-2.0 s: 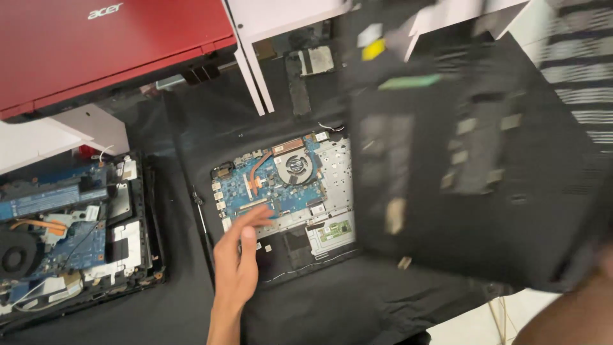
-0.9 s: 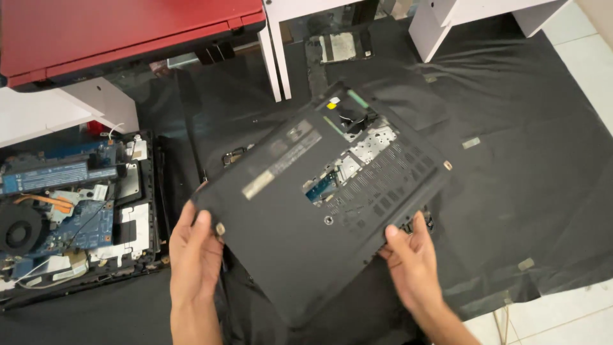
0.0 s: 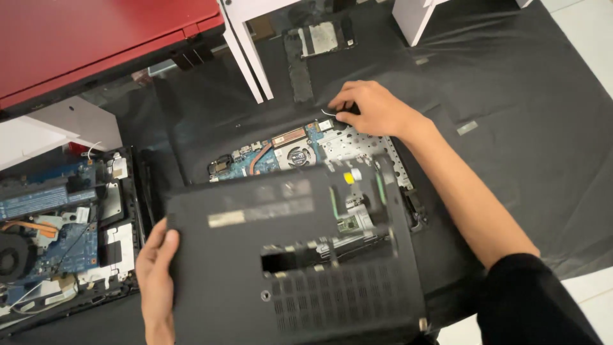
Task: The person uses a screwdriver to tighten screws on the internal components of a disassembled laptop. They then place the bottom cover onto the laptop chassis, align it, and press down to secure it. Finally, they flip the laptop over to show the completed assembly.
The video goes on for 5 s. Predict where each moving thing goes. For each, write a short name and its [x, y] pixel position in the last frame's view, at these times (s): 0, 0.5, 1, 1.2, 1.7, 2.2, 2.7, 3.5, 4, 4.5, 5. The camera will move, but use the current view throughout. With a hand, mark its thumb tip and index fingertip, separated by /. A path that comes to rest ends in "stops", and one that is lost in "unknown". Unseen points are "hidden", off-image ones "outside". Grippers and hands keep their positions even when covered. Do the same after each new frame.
black laptop bottom cover: [292, 264] [301, 271] stops
left hand: [169, 232]/[174, 215] [202, 232]/[208, 214] [202, 234]/[207, 217] stops
right hand: [340, 116]/[332, 106] [342, 121]/[331, 117] [344, 120]/[336, 113] [343, 120]/[335, 114] [343, 121]/[334, 115] [342, 121]/[336, 114] [345, 123]/[337, 118] [345, 128]/[330, 121] [346, 130]/[325, 124] [342, 131]/[319, 123] [339, 130]/[320, 116]

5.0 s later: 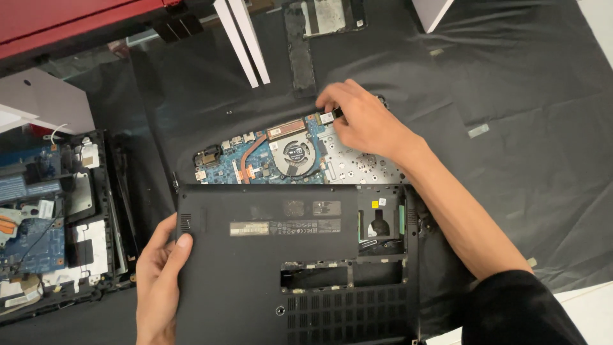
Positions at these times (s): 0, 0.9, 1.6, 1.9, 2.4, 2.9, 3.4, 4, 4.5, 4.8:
black laptop bottom cover: [298, 273] [294, 240] [299, 204] [309, 183] [310, 188] [309, 190] stops
left hand: [187, 237]/[190, 215] [177, 212]/[182, 191] [178, 177]/[187, 161] [185, 166]/[191, 154] [200, 178]/[182, 163] [220, 191]/[182, 169] [222, 192]/[186, 170] stops
right hand: [346, 121]/[325, 103] [334, 112]/[323, 106] [348, 81]/[336, 79] [361, 89]/[358, 75] [373, 106]/[367, 82] [372, 106]/[363, 83] [374, 107]/[365, 87] stops

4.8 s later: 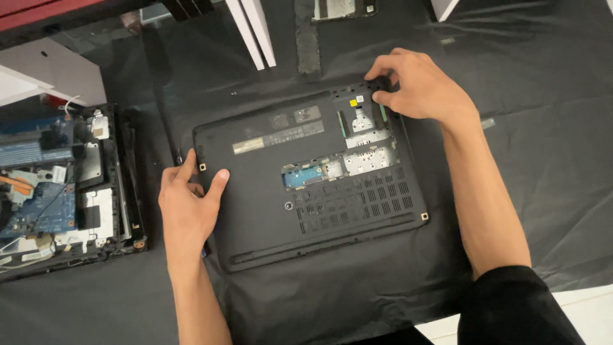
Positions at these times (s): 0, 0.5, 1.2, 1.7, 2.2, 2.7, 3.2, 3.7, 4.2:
black laptop bottom cover: [307, 179] [304, 193] [274, 338] [370, 238] [334, 205] [322, 196] [305, 188] stops
left hand: [226, 174]/[190, 151] [197, 181]/[172, 152] [107, 304]/[93, 264] [125, 254]/[120, 222] [225, 260]/[229, 225] [210, 255]/[196, 229] [202, 229]/[188, 209] [216, 238]/[196, 221] [211, 236]/[192, 220]
right hand: [376, 97]/[372, 78] [382, 107]/[373, 98] [369, 340]/[373, 312] [487, 248]/[463, 224] [378, 275]/[369, 264] [319, 283]/[309, 272] [350, 292]/[337, 268] [407, 204]/[421, 181] [420, 184]/[425, 172]

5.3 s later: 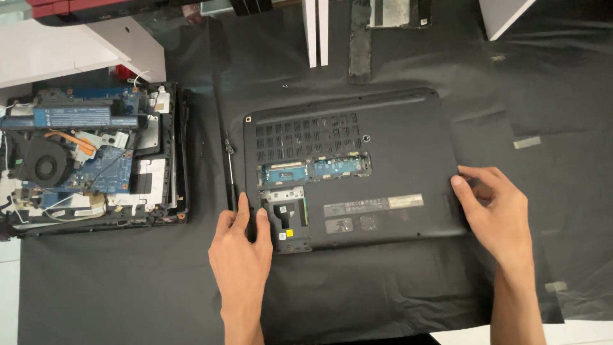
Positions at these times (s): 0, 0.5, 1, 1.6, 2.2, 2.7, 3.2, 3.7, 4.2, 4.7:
black laptop bottom cover: [352, 172] [351, 172] [352, 169] [354, 169] [410, 150] [400, 152] [404, 158] [396, 159] [399, 153] [422, 150]
black laptop chassis with blue motherboard: [350, 168] [350, 168] [350, 168] [357, 167] [432, 124] [413, 122] [416, 125] [410, 125] [426, 113] [472, 103]
left hand: [259, 211]/[243, 196] [262, 215]/[244, 199] [260, 140]/[241, 128] [241, 122]/[233, 122] [213, 130]/[215, 115] [223, 135]/[233, 112] [234, 141]/[236, 117] [280, 132]/[275, 113] [351, 129]/[333, 105] [429, 127]/[415, 95]
right hand: [455, 180]/[460, 167] [450, 188]/[455, 166] [431, 124]/[445, 111] [437, 97]/[446, 97] outside/[603, 85] [584, 112]/[580, 87] [537, 129]/[517, 99] [530, 136]/[508, 105] [524, 139]/[504, 102] [522, 145]/[504, 99]

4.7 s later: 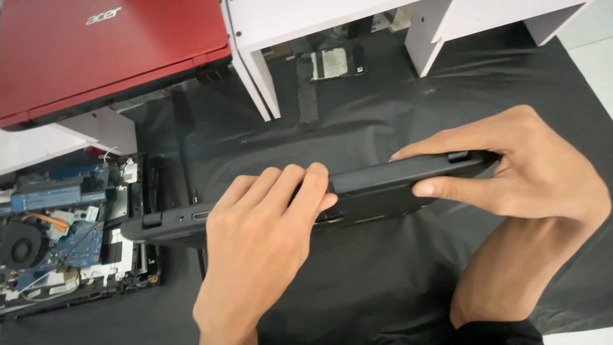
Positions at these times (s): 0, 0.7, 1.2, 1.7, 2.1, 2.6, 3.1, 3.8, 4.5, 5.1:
black laptop bottom cover: [340, 209] [367, 208] [338, 217] [305, 233] [309, 237] [323, 227] [317, 224] [319, 217] [284, 152] [279, 202]
black laptop chassis with blue motherboard: [335, 190] [368, 175] [334, 198] [306, 218] [309, 226] [322, 212] [314, 206] [316, 198] [243, 191] [263, 215]
left hand: [334, 195]/[318, 171] [390, 188]/[349, 182] [340, 200]/[302, 203] [216, 205]/[210, 230] [206, 213]/[207, 237] [69, 247]/[168, 232] [98, 250]/[177, 225] [178, 229]/[165, 213] outside [147, 102]/[161, 151]
right hand: [426, 194]/[407, 157] [433, 197]/[412, 154] [457, 207]/[422, 168] [489, 206]/[449, 170] [488, 213]/[453, 177] [484, 200]/[450, 167] [399, 212]/[399, 174] [395, 208]/[395, 171] [375, 184]/[368, 139] [374, 146]/[379, 96]

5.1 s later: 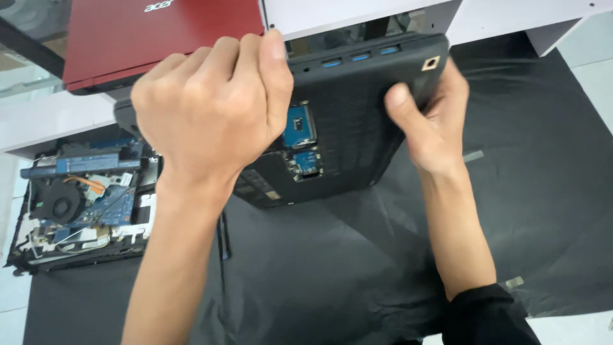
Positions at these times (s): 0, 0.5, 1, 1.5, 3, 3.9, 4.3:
black laptop bottom cover: [311, 134] [301, 163] [296, 173] [318, 152] [329, 198] [331, 194] [335, 185]
black laptop chassis with blue motherboard: [305, 127] [300, 150] [299, 161] [317, 142] [332, 196] [333, 194] [338, 186]
left hand: [248, 40]/[240, 84] [109, 109]/[175, 122] [129, 135]/[188, 147] [209, 180]/[238, 168] [260, 159]/[244, 150] [279, 175]/[258, 154] [322, 152]/[315, 131]
right hand: [382, 100]/[388, 70] [416, 94]/[417, 63] [423, 113]/[421, 87] [387, 146]/[392, 135] [370, 253]/[363, 250] [400, 218]/[413, 188] [402, 165]/[407, 144]

